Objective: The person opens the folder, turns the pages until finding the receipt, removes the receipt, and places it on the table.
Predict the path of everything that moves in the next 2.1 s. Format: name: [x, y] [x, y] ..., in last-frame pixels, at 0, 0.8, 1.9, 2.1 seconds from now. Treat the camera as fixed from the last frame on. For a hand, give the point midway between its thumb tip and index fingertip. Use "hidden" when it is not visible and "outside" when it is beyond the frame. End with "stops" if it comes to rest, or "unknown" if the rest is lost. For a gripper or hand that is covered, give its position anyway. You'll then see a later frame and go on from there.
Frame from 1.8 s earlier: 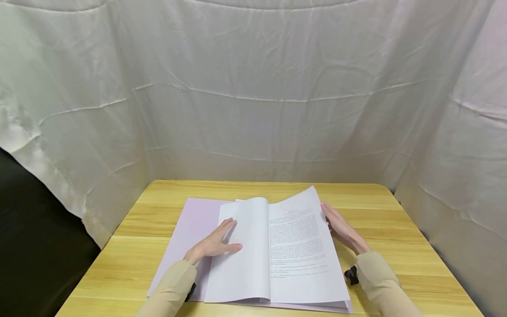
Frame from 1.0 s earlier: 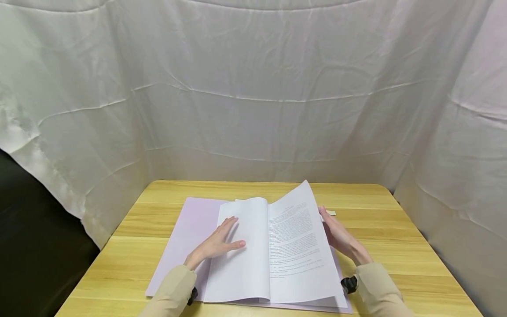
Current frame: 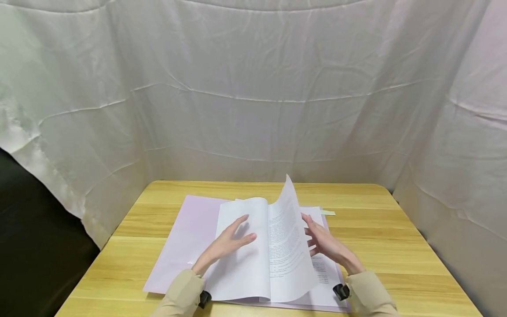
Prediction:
white printed page: [290, 243] [278, 243] [263, 242] [259, 243]
right hand: [302, 215] [291, 217] [291, 221] [293, 221]

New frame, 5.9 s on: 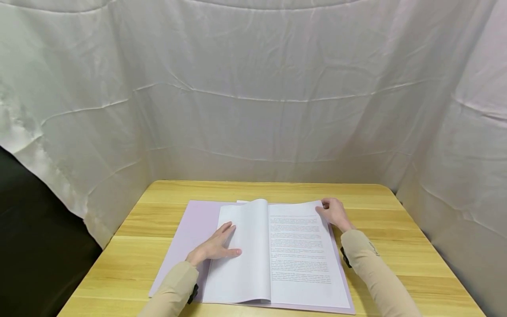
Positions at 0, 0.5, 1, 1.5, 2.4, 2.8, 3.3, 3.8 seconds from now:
white printed page: [302, 252] [302, 252] [303, 251] [303, 250] [303, 248] [303, 248] [300, 247] [293, 246]
right hand: [320, 206] [319, 209] [318, 210] [316, 212] [318, 212] [318, 212] [316, 213] [309, 216]

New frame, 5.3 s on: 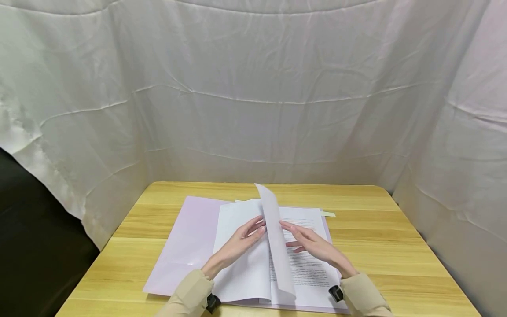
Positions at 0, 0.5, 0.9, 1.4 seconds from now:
white printed page: [276, 242] [271, 241] [266, 240] [260, 242]
left hand: [265, 223] [260, 221] [254, 222] [246, 224]

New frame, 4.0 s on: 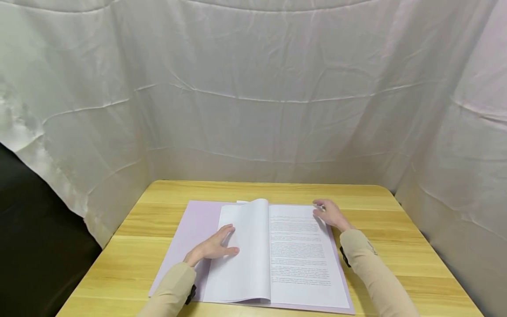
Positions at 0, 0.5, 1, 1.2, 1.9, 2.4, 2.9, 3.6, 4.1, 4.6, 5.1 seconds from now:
white printed page: [302, 254] [302, 253] [302, 253] [302, 253] [303, 253] [303, 252] [303, 250] [303, 249] [303, 249] [301, 247] [296, 246]
right hand: [315, 207] [318, 205] [319, 204] [319, 203] [321, 205] [318, 207] [317, 209] [317, 214] [318, 215] [318, 217] [311, 218]

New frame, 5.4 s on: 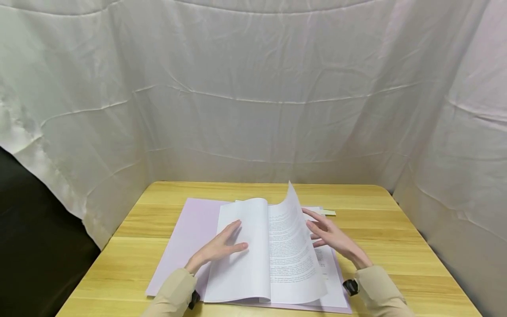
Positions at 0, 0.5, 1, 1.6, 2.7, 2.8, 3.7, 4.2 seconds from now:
white printed page: [292, 246] [286, 245] [282, 244] [278, 242] [262, 244] [260, 244] [241, 248] [240, 251]
left hand: [245, 232] [250, 230] [255, 226] [261, 223] [246, 224] [244, 224] [225, 227] [226, 232]
right hand: [306, 217] [298, 218] [293, 220] [288, 222] [287, 225] [289, 225] [309, 215] [311, 213]

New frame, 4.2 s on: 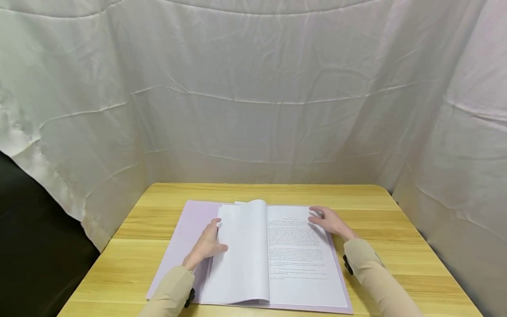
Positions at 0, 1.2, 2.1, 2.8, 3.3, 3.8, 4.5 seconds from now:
left hand: [225, 233] [247, 242] unknown

